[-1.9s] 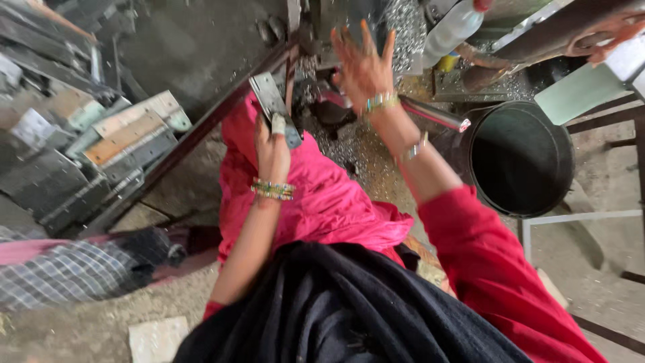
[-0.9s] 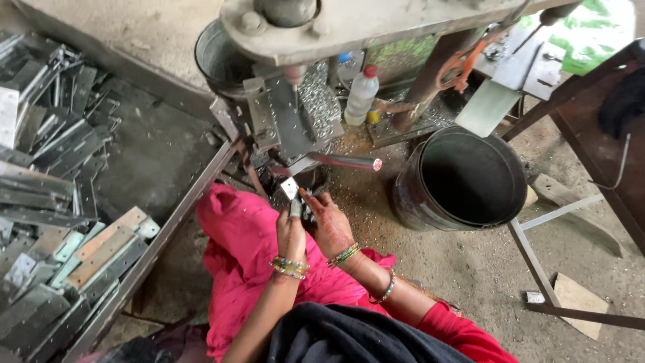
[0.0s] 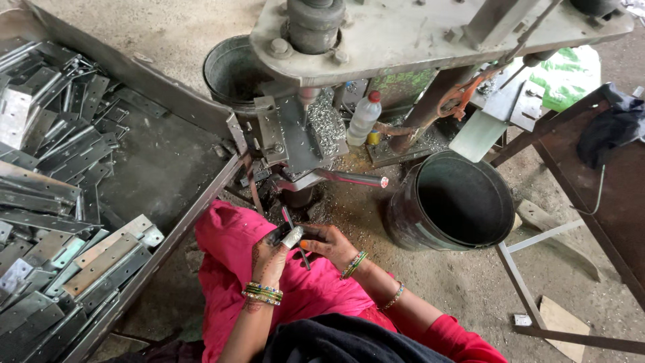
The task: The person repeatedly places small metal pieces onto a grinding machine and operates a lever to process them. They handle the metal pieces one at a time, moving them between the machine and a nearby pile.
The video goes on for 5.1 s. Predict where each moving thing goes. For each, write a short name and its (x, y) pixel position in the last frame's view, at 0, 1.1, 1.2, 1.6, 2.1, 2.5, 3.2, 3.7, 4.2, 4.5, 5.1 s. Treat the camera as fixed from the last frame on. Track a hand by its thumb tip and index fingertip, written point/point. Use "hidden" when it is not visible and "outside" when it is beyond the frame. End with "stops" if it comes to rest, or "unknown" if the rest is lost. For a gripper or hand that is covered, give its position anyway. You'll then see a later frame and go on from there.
bent metal lever handle: (340, 176) (331, 185) (336, 194) (338, 217) (334, 212) (332, 212) (336, 208) (332, 213) (332, 196) (329, 198) (326, 194)
dark steel hinge: (287, 236) (292, 152) (296, 152) (301, 151) (296, 142) (292, 137) (295, 131) (289, 118) (304, 155) (302, 138) (291, 144)
left hand: (295, 233)/(295, 226) (322, 184)/(311, 168) (322, 183)/(306, 172) (313, 183)/(306, 173) (304, 171)/(295, 166) (301, 165)/(297, 164) (301, 156)/(297, 153) (290, 141)/(287, 138) (303, 187)/(299, 177) (319, 148)/(317, 143) (304, 167)/(296, 164)
right hand: (302, 243)/(294, 229) (339, 192)/(349, 185) (347, 204)/(358, 199) (344, 238)/(357, 236) (339, 234)/(354, 234) (337, 231)/(354, 231) (346, 226)/(358, 222) (342, 231)/(355, 232) (339, 196)/(352, 193) (338, 195)/(348, 196) (337, 202)/(353, 205)

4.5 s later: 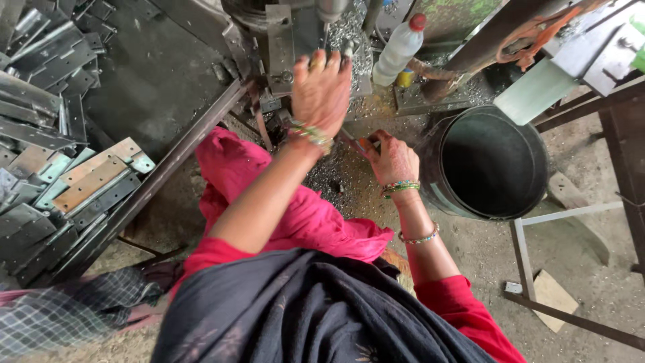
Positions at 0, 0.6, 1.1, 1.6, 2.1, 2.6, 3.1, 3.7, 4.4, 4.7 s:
bent metal lever handle: (351, 142) (347, 136) (353, 140) (350, 150) (354, 152) (349, 157) (352, 148) (349, 133) (357, 134) (355, 135)
dark steel hinge: (324, 63) (310, 69) (313, 64) (309, 56) (315, 50) (308, 42) (304, 16) (251, 45) stops
steel hinge with a brownish leaf: hidden hidden hidden hidden hidden hidden hidden hidden (25, 108) (66, 106)
left hand: (345, 76)/(343, 68) (324, 99)/(314, 93) (323, 104)/(312, 86) (318, 87)/(313, 82) (310, 89)/(305, 79) (313, 75)/(308, 66) (307, 51)/(302, 38) (271, 91)/(267, 80) (75, 138)/(42, 128) (120, 123)/(115, 127)
right hand: (361, 140)/(374, 141) (358, 147)/(377, 152) (361, 161)/(379, 168) (354, 166)/(374, 172) (351, 175)/(370, 179) (353, 176)/(373, 180) (356, 174)/(369, 176) (368, 122)/(382, 127) (394, 123)/(397, 113) (383, 123)/(390, 122)

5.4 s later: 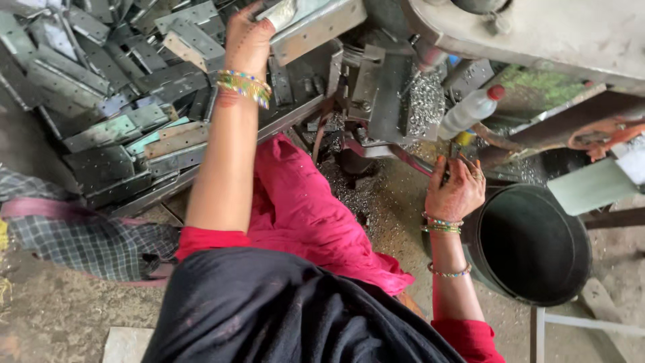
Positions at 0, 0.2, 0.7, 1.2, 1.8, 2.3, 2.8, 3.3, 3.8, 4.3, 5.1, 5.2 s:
bent metal lever handle: (411, 160) (414, 157) (416, 157) (428, 169) (428, 169) (407, 172) (399, 197) (400, 180) (402, 183) (401, 179) (401, 184) (398, 191)
steel hinge with a brownish leaf: (314, 27) (331, 29) (356, 36) (374, 162) (385, 189) (384, 123) (399, 111) (397, 93) (397, 97) (400, 90) (399, 79) (403, 75)
left hand: (279, 18)/(282, 3) (303, 38)/(297, 42) (324, 35)/(329, 28) (352, 166)/(352, 160) (360, 201)/(365, 194) (381, 141)/(374, 126) (397, 140)/(386, 126) (392, 127)/(386, 124) (388, 126)/(380, 126) (392, 125)/(383, 127) (393, 99)/(384, 101) (397, 92)/(390, 92)
right hand: (442, 157)/(449, 160) (443, 156)/(448, 159) (446, 155)/(451, 157) (382, 177)/(399, 159) (394, 187)/(398, 166) (414, 190)/(429, 184) (400, 216)/(410, 222) (398, 207)/(412, 218) (403, 200)/(420, 210) (398, 204)/(413, 213) (402, 211)/(418, 221) (396, 212)/(409, 221)

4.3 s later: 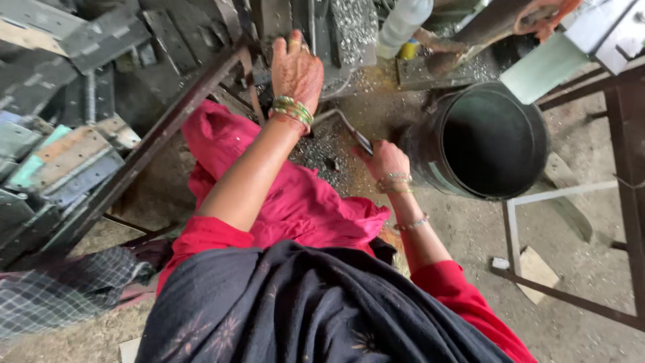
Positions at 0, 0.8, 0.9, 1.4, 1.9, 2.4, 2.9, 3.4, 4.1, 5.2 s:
bent metal lever handle: (349, 126) (349, 131) (349, 140) (358, 128) (371, 130) (351, 140) (353, 148) (355, 145) (352, 145) (351, 142)
steel hinge with a brownish leaf: (310, 25) (307, 12) (310, 5) (318, 52) (337, 33) (314, 65) (318, 58) (318, 54) (313, 29) (308, 5)
left hand: (316, 70)/(308, 75) (309, 39)/(301, 44) (310, 29)/(304, 30) (315, 107)/(309, 86) (359, 65)/(348, 66) (321, 89)/(313, 80) (328, 92)/(314, 71) (321, 88)/(314, 76) (317, 54)/(311, 38) (311, 51)/(304, 36)
right hand: (352, 153)/(371, 157) (358, 159)/(377, 164) (352, 163)/(369, 166) (367, 131)/(382, 131) (374, 135)/(388, 137) (357, 158)/(376, 154) (361, 171)/(378, 175) (359, 166)/(378, 169) (352, 167)/(368, 170) (354, 165)/(371, 163)

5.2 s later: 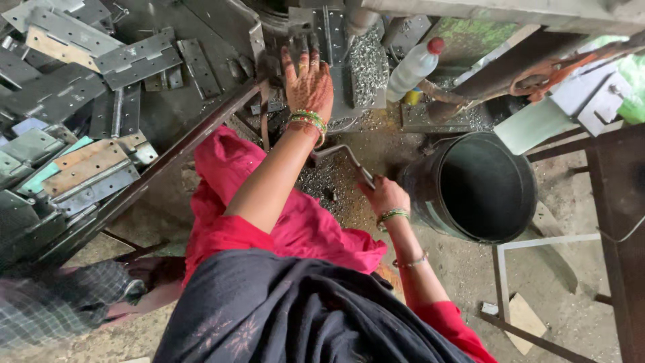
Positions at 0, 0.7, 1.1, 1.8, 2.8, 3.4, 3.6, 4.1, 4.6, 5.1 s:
bent metal lever handle: (356, 161) (354, 144) (355, 152) (371, 170) (366, 159) (359, 162) (361, 166) (361, 166) (356, 162) (360, 154)
grey steel hinge: (200, 68) (185, 53) (188, 47) (319, 147) (343, 85) (340, 80) (343, 77) (339, 64) (335, 41) (329, 49)
left hand: (327, 76)/(322, 62) (210, 70)/(194, 68) (198, 66)/(196, 71) (310, 172)/(308, 155) (347, 121)/(329, 101) (342, 116)/(331, 102) (334, 112)/(330, 103) (333, 102)/(329, 94) (329, 71)/(322, 71) (327, 81)/(321, 78)
right hand: (357, 183)/(372, 183) (377, 143)/(388, 152) (367, 170)/(382, 175) (315, 186)/(328, 144) (373, 184)/(385, 180) (366, 185)/(380, 190) (364, 189)/(376, 193) (363, 191)/(379, 195) (364, 189)/(380, 193) (376, 158)/(388, 153)

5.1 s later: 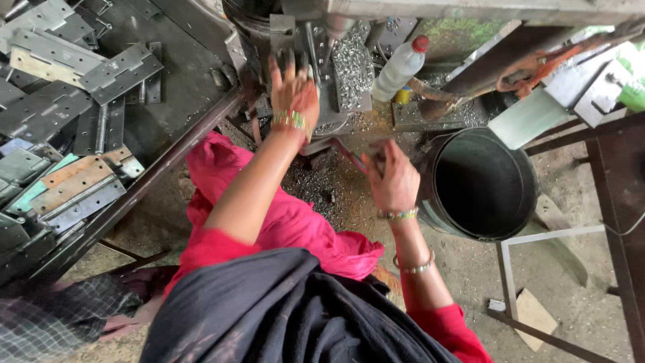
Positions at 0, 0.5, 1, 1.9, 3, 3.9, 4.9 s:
grey steel hinge: (311, 52) (320, 60) (316, 91) (320, 69) (313, 50) stops
grey steel hinge: (121, 73) (121, 73) (121, 73) (121, 73) (121, 73) (144, 66) (317, 97)
left hand: (313, 84)/(308, 81) (337, 76)/(336, 61) (323, 124)/(312, 116) (323, 107)/(315, 92) (306, 103)/(299, 87) (164, 92)/(154, 85) (321, 136)/(327, 112)
right hand: (364, 158)/(376, 153) (370, 141)/(380, 142) (362, 146)/(376, 148) (350, 193)/(367, 197) (369, 179)/(382, 169) (375, 147)/(380, 147) (369, 167)/(384, 165)

